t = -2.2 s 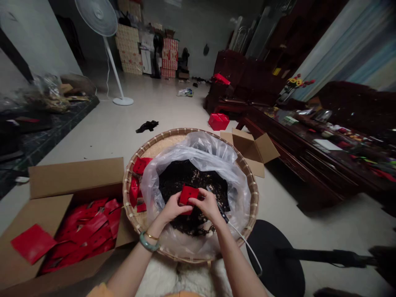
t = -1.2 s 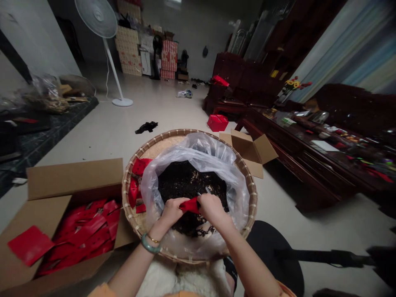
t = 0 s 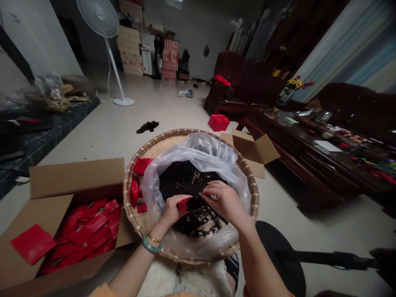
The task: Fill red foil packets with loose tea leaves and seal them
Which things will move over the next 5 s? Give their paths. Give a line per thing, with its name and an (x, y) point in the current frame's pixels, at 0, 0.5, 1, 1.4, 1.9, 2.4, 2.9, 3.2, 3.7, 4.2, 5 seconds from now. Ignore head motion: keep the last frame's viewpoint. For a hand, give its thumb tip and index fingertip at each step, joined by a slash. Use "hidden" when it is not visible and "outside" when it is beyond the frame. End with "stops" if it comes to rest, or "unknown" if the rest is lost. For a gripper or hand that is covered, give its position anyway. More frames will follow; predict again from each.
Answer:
red foil packet: (183, 205) (187, 202) (187, 211) (184, 205) (186, 210) (186, 219) (183, 219) stops
black handheld heat sealer: hidden hidden hidden hidden (208, 195) (193, 201) stops
left hand: (190, 208)/(191, 198) (194, 211)/(192, 204) (188, 196)/(189, 199) (189, 200)/(189, 197) (193, 208)/(193, 203) (194, 214)/(193, 212) (185, 193)/(188, 201) stops
right hand: (202, 194)/(199, 195) (192, 202)/(191, 194) (190, 195)/(191, 199) (200, 196)/(204, 186) (206, 203)/(206, 191) (194, 205)/(191, 200) (191, 205)/(189, 201) stops

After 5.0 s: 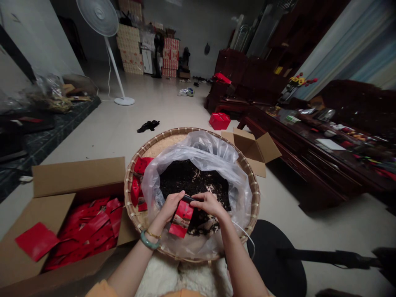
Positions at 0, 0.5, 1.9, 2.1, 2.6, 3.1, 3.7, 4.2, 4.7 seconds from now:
red foil packet: (181, 219) (182, 214) (184, 216) (183, 223) (188, 217) (112, 232) hidden hidden hidden
black handheld heat sealer: (191, 200) (195, 196) (214, 200) stops
left hand: (186, 192)/(187, 201) (191, 198)/(191, 197) (189, 193)/(188, 201) (192, 199)/(188, 207) (180, 191)/(188, 193) (178, 196)/(180, 195) (124, 190)/(124, 179) unknown
right hand: (191, 204)/(189, 202) (192, 201)/(192, 194) (194, 197)/(192, 200) (193, 202)/(193, 203) (196, 205)/(194, 198) (165, 199)/(161, 192) (195, 197)/(193, 195) (191, 200)/(190, 198) (191, 202)/(189, 200)

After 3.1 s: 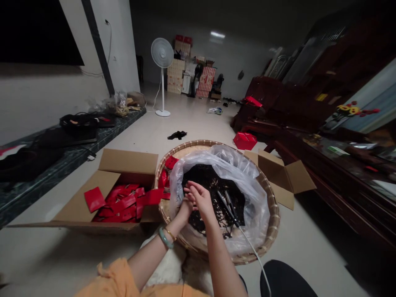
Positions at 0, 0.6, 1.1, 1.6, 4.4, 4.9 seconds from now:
left hand: (197, 192)/(199, 192) (161, 173)/(162, 166) unknown
right hand: (189, 186)/(186, 182) (212, 196)/(210, 195) (208, 198)/(206, 197) (208, 199)/(206, 198) (188, 209)/(188, 195) (188, 209)/(188, 196)

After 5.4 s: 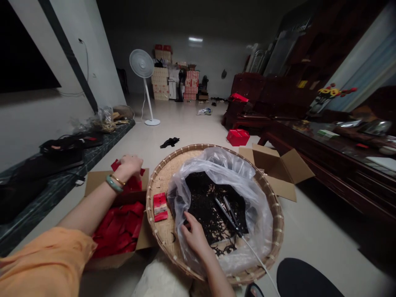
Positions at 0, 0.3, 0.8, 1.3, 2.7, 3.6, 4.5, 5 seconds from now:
black handheld heat sealer: (228, 215) (228, 215) (228, 215) (228, 215) (225, 206) (241, 208) (222, 222) (227, 220)
left hand: (144, 176)/(142, 166) (164, 211)/(166, 196) (158, 195)/(161, 190) (164, 193)/(163, 184) (192, 199)/(187, 185) (201, 185)/(201, 168) unknown
right hand: (184, 227)/(183, 212) (186, 227)/(184, 213) (185, 227)/(183, 213) (183, 228)/(180, 213) (218, 220)/(221, 205) (246, 224)/(243, 216) (234, 242)/(229, 230) (236, 237)/(232, 227)

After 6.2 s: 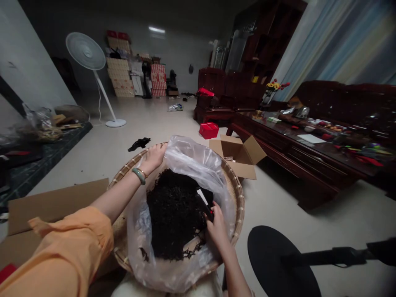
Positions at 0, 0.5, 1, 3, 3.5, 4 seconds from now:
left hand: (162, 151)/(167, 145) (166, 171)/(161, 154) (169, 200)/(162, 191) unknown

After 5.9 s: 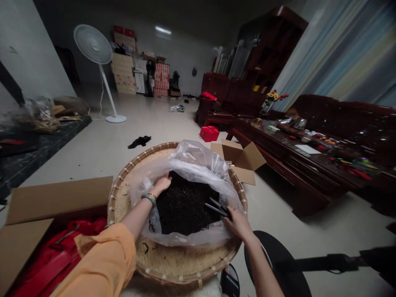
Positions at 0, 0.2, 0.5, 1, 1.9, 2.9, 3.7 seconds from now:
black handheld heat sealer: (218, 209) (221, 202) (217, 213) (214, 217) (215, 214) (218, 214) (221, 222)
right hand: (226, 217)/(225, 208) (229, 212)/(228, 203) (226, 223)/(225, 213) (218, 226)/(221, 217) (222, 226)/(222, 216) (225, 232)/(222, 223) (211, 253)/(206, 246)

